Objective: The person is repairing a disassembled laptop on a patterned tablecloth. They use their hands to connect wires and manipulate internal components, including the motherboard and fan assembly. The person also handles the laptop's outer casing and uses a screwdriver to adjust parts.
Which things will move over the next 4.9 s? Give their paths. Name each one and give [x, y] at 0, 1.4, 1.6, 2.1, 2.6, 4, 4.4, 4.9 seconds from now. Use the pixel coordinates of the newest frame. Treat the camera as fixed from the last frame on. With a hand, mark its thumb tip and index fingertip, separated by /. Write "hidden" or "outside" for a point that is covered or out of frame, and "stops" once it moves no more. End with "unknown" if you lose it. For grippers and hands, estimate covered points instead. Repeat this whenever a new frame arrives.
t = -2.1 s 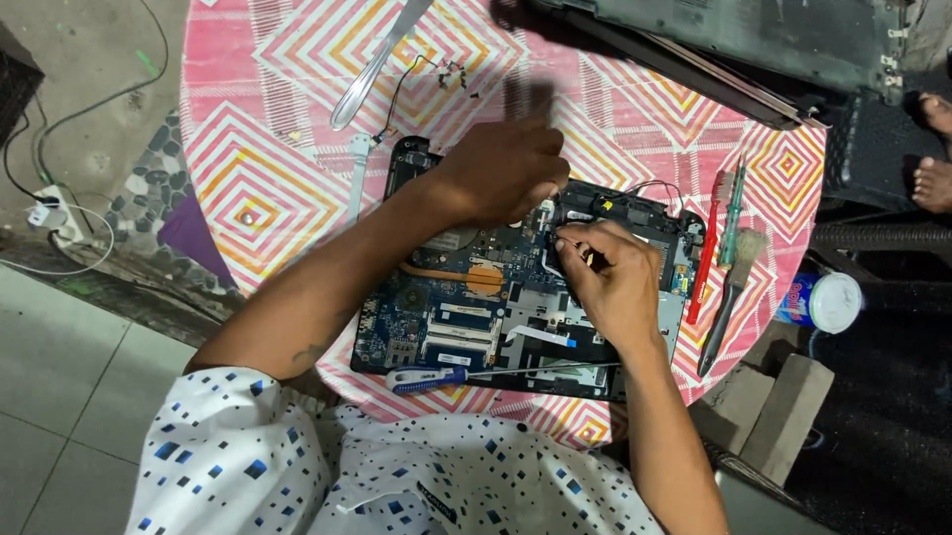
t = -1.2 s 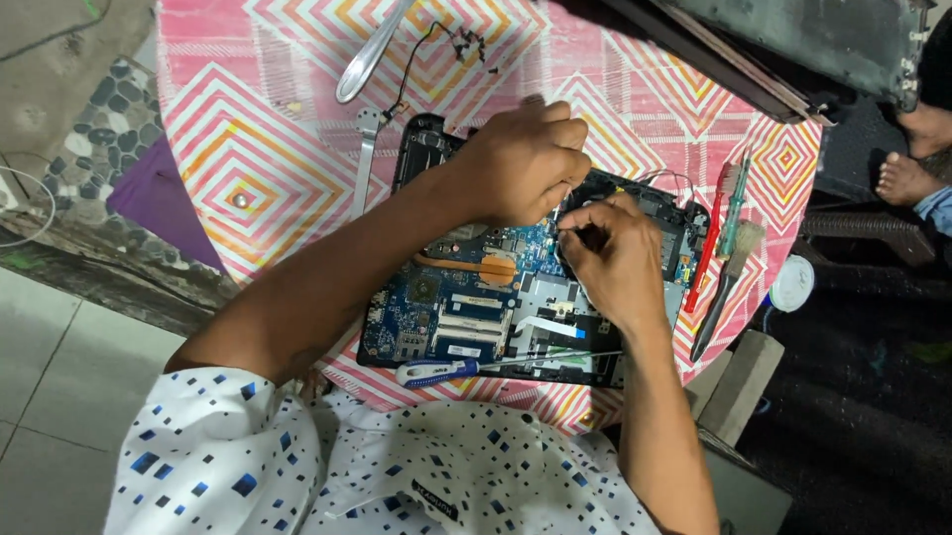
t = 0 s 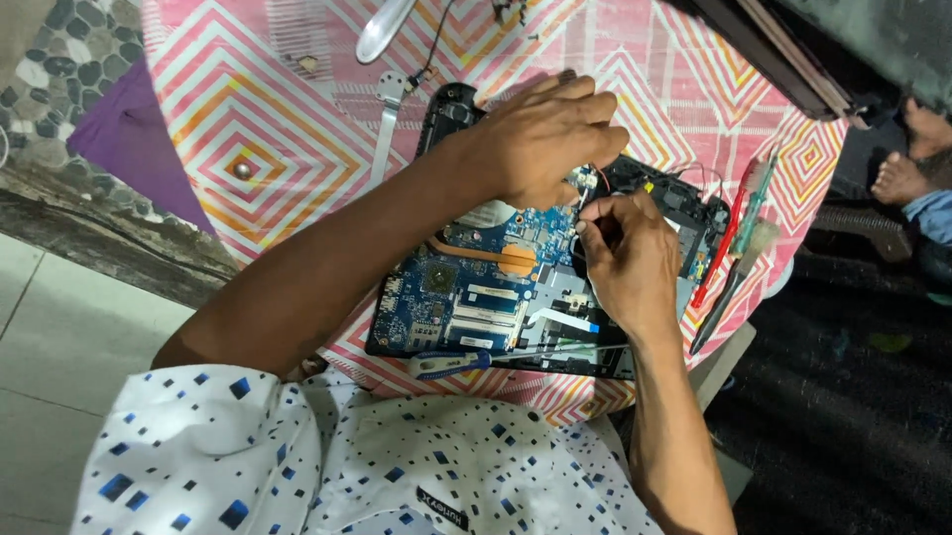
left hand: [564, 197]/[591, 158] [583, 142]/[587, 148] [569, 127]/[580, 137] [563, 137]/[587, 144] [566, 132]/[589, 140] [552, 29]/[570, 17] outside [520, 8]/outside
right hand: [584, 221]/[587, 216] [613, 190]/[612, 176] [612, 188]/[611, 174] [599, 189]/[602, 170] [606, 188]/[606, 170] [745, 285]/[753, 268] [748, 310]/[753, 303] [737, 300]/[740, 295]

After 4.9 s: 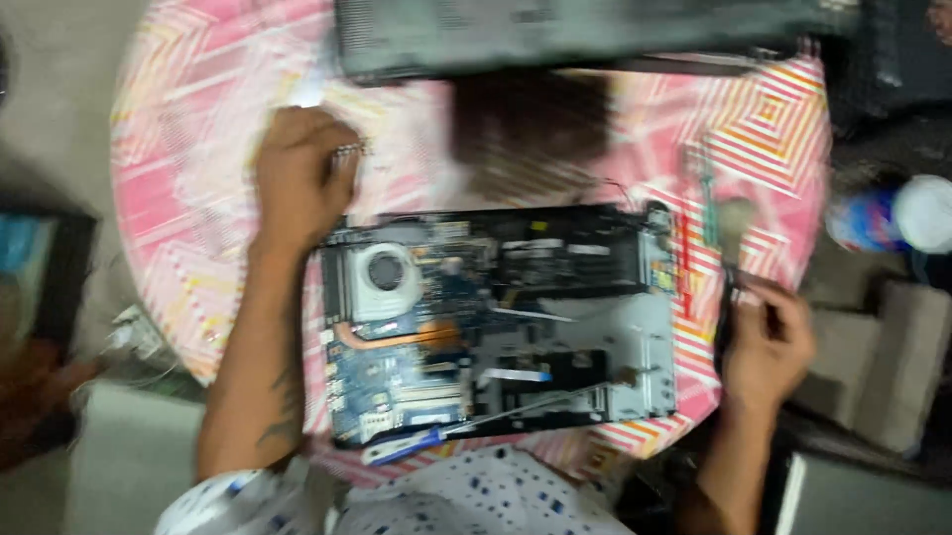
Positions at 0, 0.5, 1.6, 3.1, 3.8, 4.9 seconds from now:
left hand: [355, 149]/[356, 138] [344, 141]/[345, 143] [310, 146]/[310, 138] [327, 153]/[322, 158] [331, 156]/[324, 160] [335, 159]/[328, 163]

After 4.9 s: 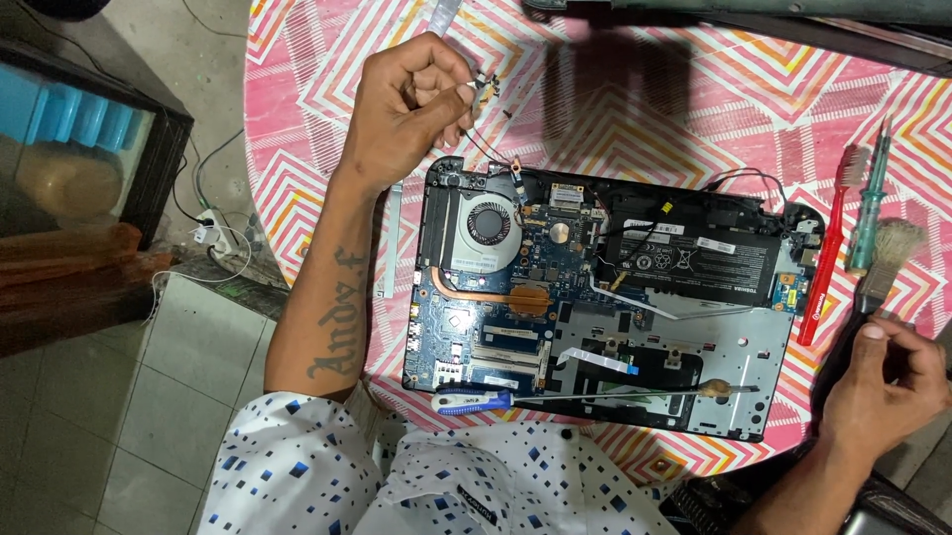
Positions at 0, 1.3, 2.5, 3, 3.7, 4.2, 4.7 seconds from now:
thin black cable with connector and small board: [482, 146] [481, 145] [487, 137] [489, 136] [444, 129] [495, 144] [503, 140]
left hand: [474, 91]/[467, 94] [475, 90]/[469, 93] [473, 84]/[473, 85] [471, 84]/[469, 82] [414, 87]/[418, 77] [475, 85]/[456, 95] [463, 104]/[470, 130]
right hand: [875, 328]/[879, 323] [874, 328]/[878, 322] [886, 332]/[894, 313] [895, 336]/[901, 316] [895, 340]/[899, 317] [882, 333]/[880, 314] [796, 487]/[816, 475]

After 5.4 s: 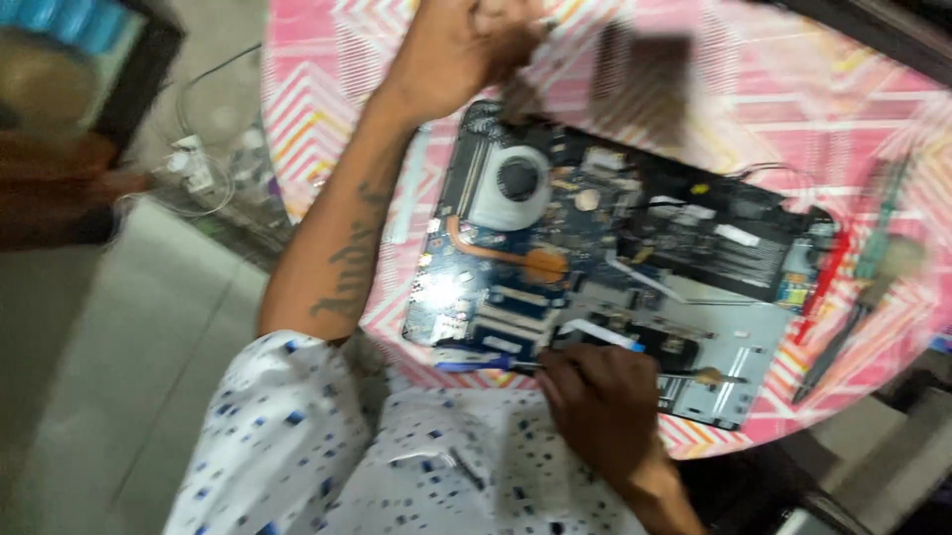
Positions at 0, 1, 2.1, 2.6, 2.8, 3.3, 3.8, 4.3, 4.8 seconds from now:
blue-handled screwdriver: [565, 369] [781, 443] outside hidden hidden hidden [901, 324] stops
thin black cable with connector and small board: [524, 74] [535, 80] hidden hidden hidden [568, 249] [575, 316] [634, 364] [629, 351]
left hand: [537, 28]/[511, 44] [516, 10]/[526, 11] [512, 42]/[468, 67] [497, 82]/[464, 94] [509, 86]/[480, 94] [514, 160]/[521, 145] [513, 316]/[517, 297] [574, 361]/[585, 342] [587, 332]/[596, 319]
right hand: [542, 373]/[544, 355] [763, 428]/[774, 439] outside/[948, 257] unknown

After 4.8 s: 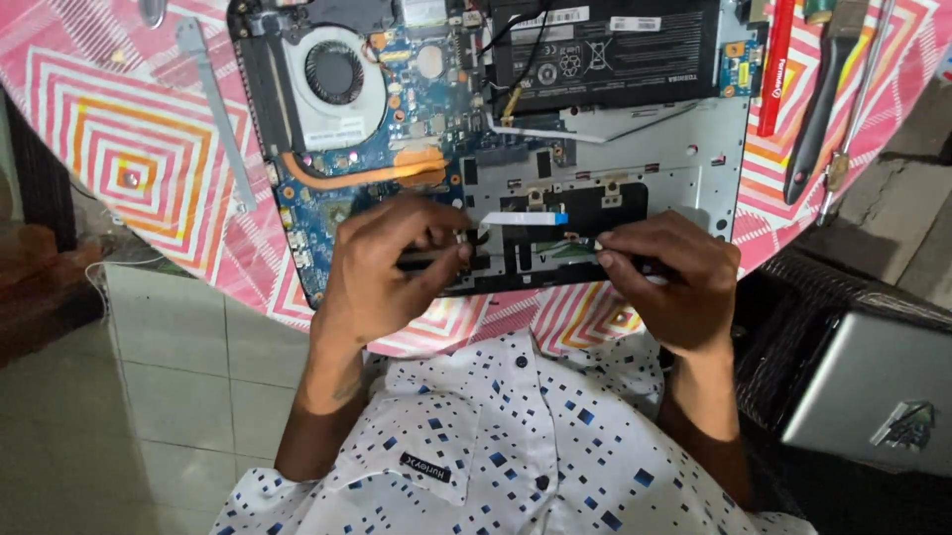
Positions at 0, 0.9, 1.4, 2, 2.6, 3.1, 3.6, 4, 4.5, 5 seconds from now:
thin black cable with connector and small board: [533, 245] [558, 213] [718, 218] [660, 227] [649, 195] [648, 183] [619, 161] stops
left hand: [467, 244]/[471, 226] [472, 193]/[469, 197] [580, 242]/[578, 241] [586, 243]/[606, 227] [584, 228]/[603, 223] [576, 227]/[577, 231] [538, 237]/[538, 231] [540, 230]/[556, 215] [541, 232]/[550, 217] [540, 234]/[544, 226]
right hand: [598, 255]/[600, 244] [634, 227]/[639, 233] [838, 221]/[855, 221] [718, 235]/[837, 110] [704, 202]/[817, 84] [692, 183]/[760, 99] [661, 155]/[674, 168] [662, 157]/[666, 147] stops

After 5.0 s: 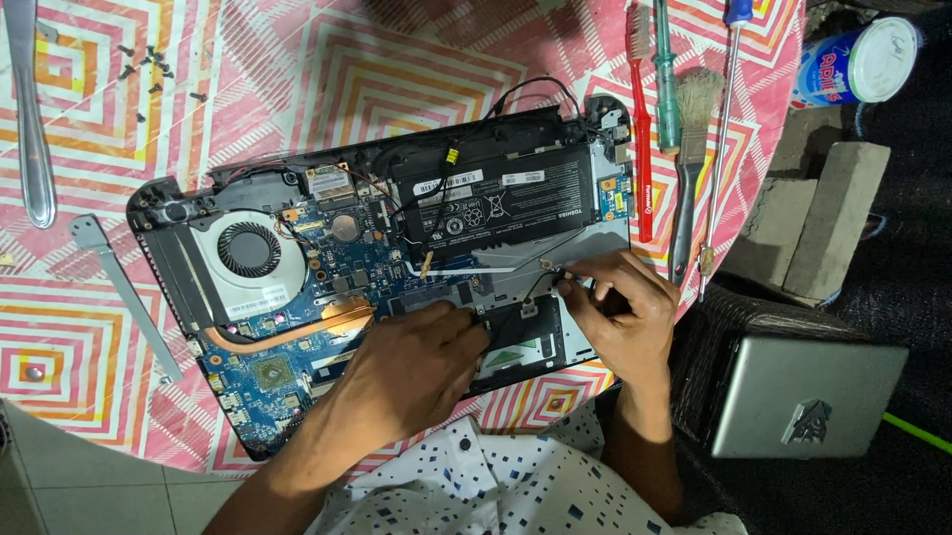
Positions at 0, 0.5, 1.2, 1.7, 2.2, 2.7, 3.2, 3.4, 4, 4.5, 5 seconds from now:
left hand: [472, 361]/[474, 352] [477, 361]/[474, 354] [479, 359]/[483, 344] [472, 355]/[469, 354] [473, 360]/[473, 351] [470, 360]/[471, 352] [475, 358]/[471, 355] [476, 365]/[475, 354] [479, 361]/[493, 293] [483, 368]/[497, 306] outside/[571, 533]
right hand: [565, 280]/[570, 277] [566, 278]/[569, 276] [567, 278]/[568, 269] [564, 278]/[569, 269] [563, 279]/[569, 271] [561, 278]/[567, 271] [558, 278]/[567, 267] [559, 278]/[569, 268] [560, 278]/[566, 270] [561, 276]/[566, 269] [561, 301]/[569, 294]

